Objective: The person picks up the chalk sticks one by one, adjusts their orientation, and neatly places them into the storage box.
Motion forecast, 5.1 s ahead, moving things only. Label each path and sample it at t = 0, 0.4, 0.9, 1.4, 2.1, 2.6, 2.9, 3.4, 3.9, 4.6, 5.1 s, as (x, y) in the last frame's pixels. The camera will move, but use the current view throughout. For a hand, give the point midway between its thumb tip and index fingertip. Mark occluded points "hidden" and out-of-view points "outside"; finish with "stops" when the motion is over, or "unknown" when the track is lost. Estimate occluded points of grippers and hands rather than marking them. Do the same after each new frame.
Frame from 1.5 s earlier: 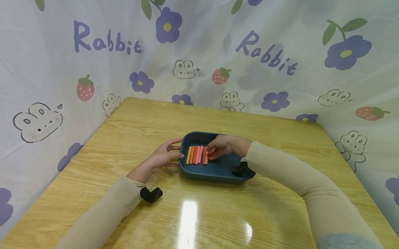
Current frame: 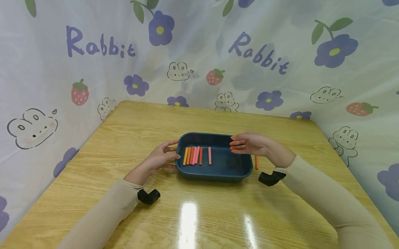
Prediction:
orange chalk stick: (257, 163) (257, 163) (257, 163) (257, 163) (258, 161) (259, 150) (256, 145) (245, 135) (229, 133) (212, 141) (207, 149)
right hand: (226, 138) (241, 140) (251, 148) (252, 154) (252, 157) (255, 146) (252, 140) (240, 133) (223, 129) (205, 140) (199, 150)

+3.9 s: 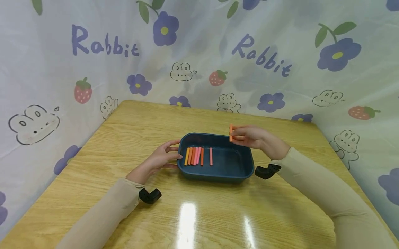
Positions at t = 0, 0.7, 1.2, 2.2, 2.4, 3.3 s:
orange chalk stick: (231, 134) (214, 141) (209, 150) (205, 157) stops
right hand: (226, 130) (207, 141) (201, 150) (200, 151) (198, 147) (223, 138)

